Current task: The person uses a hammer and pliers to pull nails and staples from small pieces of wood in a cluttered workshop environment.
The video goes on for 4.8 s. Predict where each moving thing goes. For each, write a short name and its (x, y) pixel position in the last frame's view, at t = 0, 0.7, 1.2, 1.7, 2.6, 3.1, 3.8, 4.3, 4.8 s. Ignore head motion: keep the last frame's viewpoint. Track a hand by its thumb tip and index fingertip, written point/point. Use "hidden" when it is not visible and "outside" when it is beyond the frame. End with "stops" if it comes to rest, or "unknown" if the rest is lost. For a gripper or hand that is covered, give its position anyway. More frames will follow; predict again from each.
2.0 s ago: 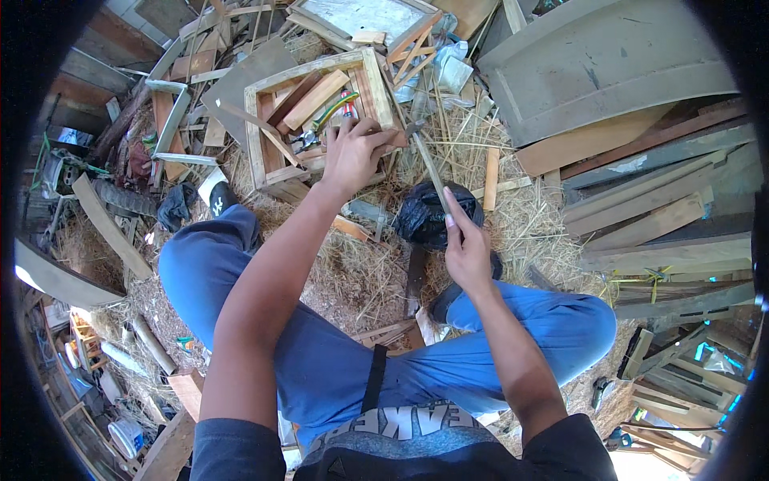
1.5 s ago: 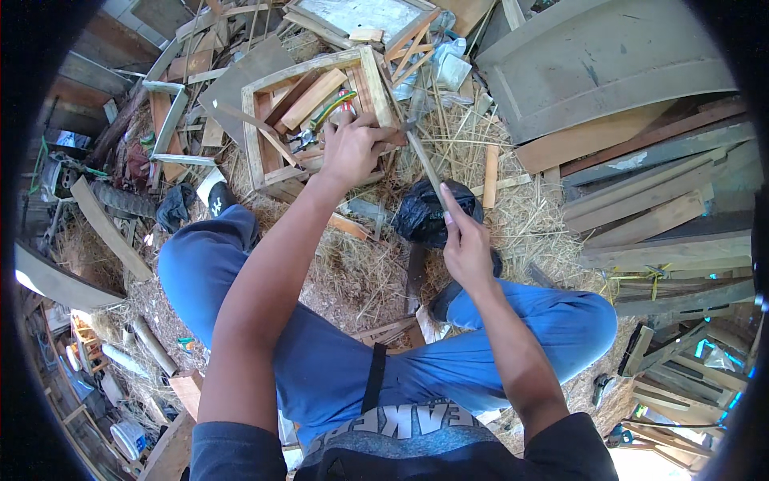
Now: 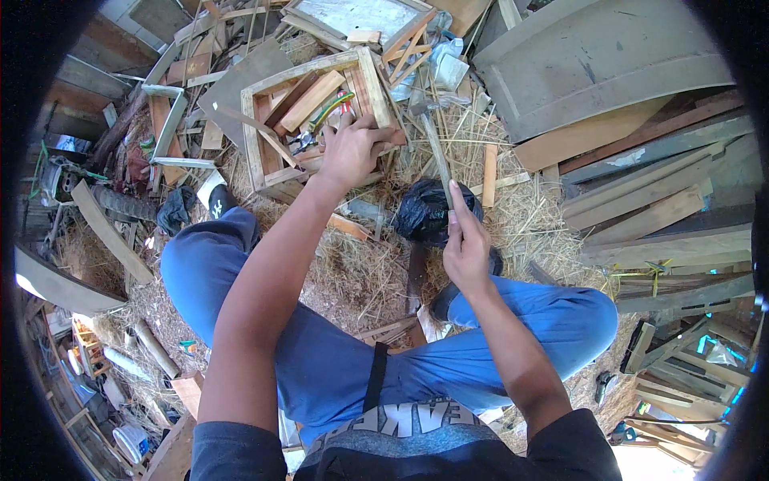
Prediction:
wooden-handled hammer: (440, 156) (427, 168) (439, 157) (427, 167) (431, 169) (425, 166) (447, 139) stops
short orange-brown wood piece: (390, 139) (390, 139) (389, 139) (387, 140) (389, 140) (389, 138) (389, 129) (379, 124) (385, 138)
left hand: (381, 145)/(390, 132) (382, 143)/(392, 130) (382, 145)/(390, 132) (380, 145)/(388, 130) (382, 143)/(389, 132) (383, 143)/(389, 132) (388, 114)/(386, 125) (374, 109)/(370, 134) (397, 121)/(378, 120)
right hand: (451, 214)/(456, 178) (446, 216)/(443, 180) (449, 214)/(456, 177) (443, 216)/(442, 180) (447, 220)/(446, 183) (446, 217)/(450, 181) (457, 196)/(461, 161) stops

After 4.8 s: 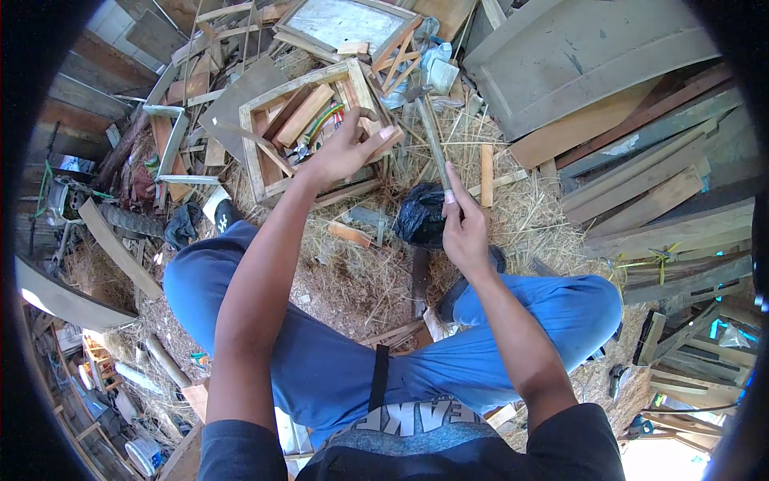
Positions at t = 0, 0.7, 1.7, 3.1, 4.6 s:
wooden-handled hammer: (436, 144) (429, 162) (412, 167) (424, 170) (419, 174)
left hand: (390, 126)/(372, 127) (380, 143)/(377, 130) (373, 145)/(374, 137) (368, 153)/(383, 137) (368, 153)/(384, 135)
right hand: (449, 192)/(450, 160) (445, 207)/(444, 176) (441, 213)/(435, 180) (445, 210)/(439, 181) (430, 222)/(434, 192)

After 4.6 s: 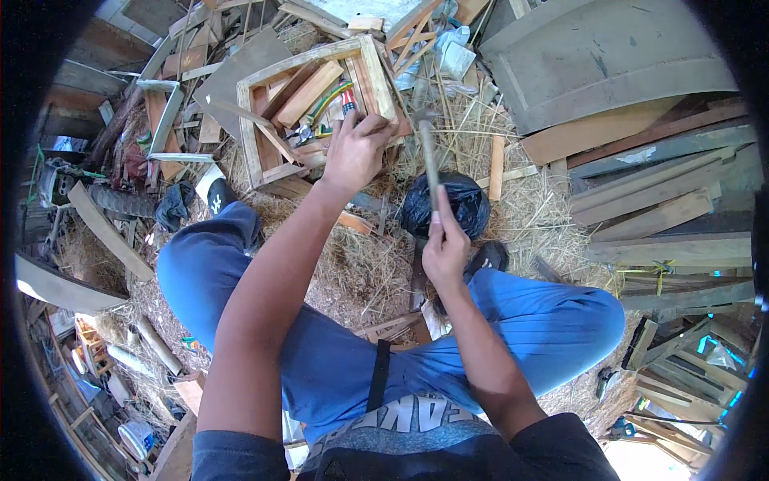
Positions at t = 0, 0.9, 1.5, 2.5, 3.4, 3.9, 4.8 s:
wooden-handled hammer: (431, 166) (435, 166) (430, 164) (429, 163) (437, 170) (439, 167) (447, 145)
right hand: (439, 217)/(446, 187) (436, 217)/(441, 185) (436, 216)/(440, 185) (437, 217)/(440, 184) (438, 220)/(444, 189) (442, 217)/(450, 188) (448, 203)/(456, 173)

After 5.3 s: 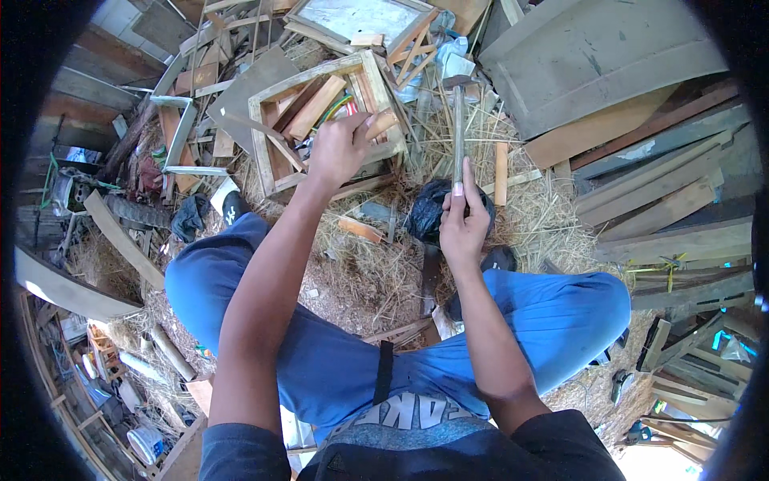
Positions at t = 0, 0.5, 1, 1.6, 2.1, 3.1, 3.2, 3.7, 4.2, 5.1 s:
wooden-handled hammer: (459, 132) (376, 114) (344, 99) (336, 102) stops
short orange-brown wood piece: (377, 125) (310, 139) (273, 147) (263, 131) (325, 130) (395, 111) (396, 115) (399, 126) (404, 135) (408, 146)
green and yellow pliers: (333, 111) (333, 111) (333, 111) (340, 101) (386, 145) (432, 143) (434, 143) (435, 149) (440, 169) (443, 178)
left hand: (371, 117)/(369, 115) (298, 134)/(303, 139) (257, 141)/(271, 148) (245, 129)/(261, 130) (309, 123)/(322, 124) (390, 104)/(390, 101) (396, 105)/(395, 100) (401, 113)/(401, 107) (400, 124)/(404, 121) (401, 146)/(384, 155)
right hand: (454, 191)/(465, 160) (403, 146)/(406, 122) (344, 141)/(340, 132) (344, 87)/(365, 96) (396, 152)/(376, 137) (434, 147)/(442, 149) (433, 148)/(443, 145) (431, 147)/(459, 142) (436, 164)/(417, 174) (409, 186)/(421, 196)

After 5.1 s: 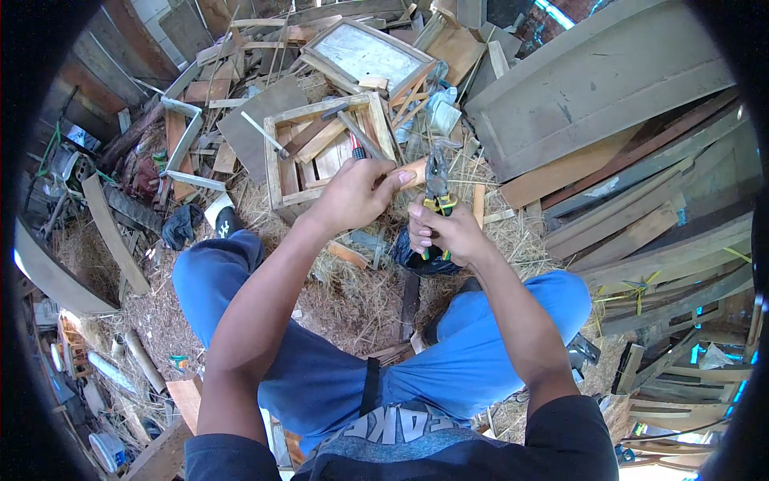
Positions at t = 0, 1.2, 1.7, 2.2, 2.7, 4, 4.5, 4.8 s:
short orange-brown wood piece: (410, 174) (314, 173) (312, 172) (321, 159) (343, 156) (330, 159) (317, 172) (308, 161)
green and yellow pliers: (437, 201) (384, 175) (358, 171) (361, 170) (374, 183) (388, 170) (359, 164) (366, 178)
left hand: (405, 174)/(389, 181) (307, 174)/(296, 192) (306, 172)/(300, 195) (318, 162)/(314, 174) (340, 157)/(342, 160) (324, 160)/(322, 160) (305, 178)/(307, 163) (299, 162)/(290, 148)
right hand: (410, 205)/(418, 215) (367, 183)/(379, 179) (355, 170)/(359, 178) (372, 185)/(359, 159) (384, 202)/(371, 170) (379, 166)/(383, 156) (361, 167)/(361, 151) (392, 156)/(397, 143)

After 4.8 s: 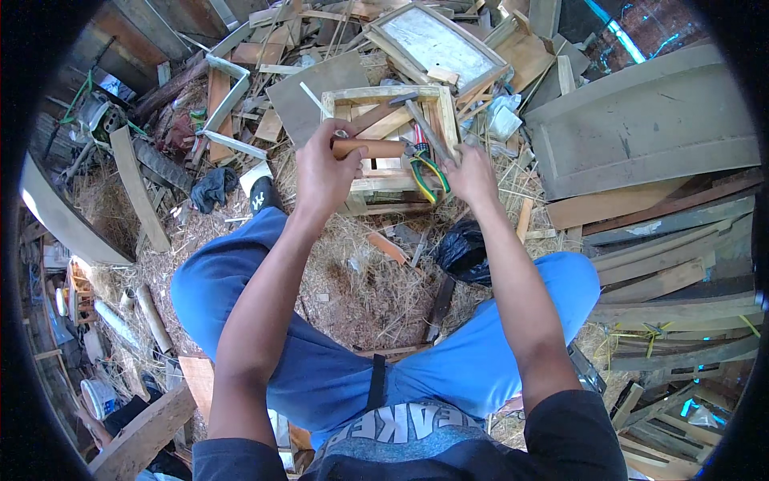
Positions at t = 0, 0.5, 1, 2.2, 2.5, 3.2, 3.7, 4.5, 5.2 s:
wooden-handled hammer: (430, 135) (465, 139) (504, 196) (483, 210) (476, 210) (490, 198) (494, 200) (481, 204) (496, 201)
short orange-brown wood piece: (370, 149) (405, 140) (446, 138) (459, 135) (456, 134) (457, 139) (452, 138) stops
left hand: (360, 149)/(353, 131) (398, 120)/(384, 117) (455, 120)/(442, 97) (470, 126)/(459, 112) (467, 123)/(457, 113) (469, 118)/(459, 107) (460, 117)/(450, 111) stops
right hand: (454, 157)/(460, 145) (474, 166)/(478, 159) (510, 240)/(515, 212) (496, 254)/(500, 224) (490, 257)/(490, 227) (498, 249)/(506, 218) (500, 246)/(510, 216) (494, 251)/(498, 220) (500, 247)/(509, 217)

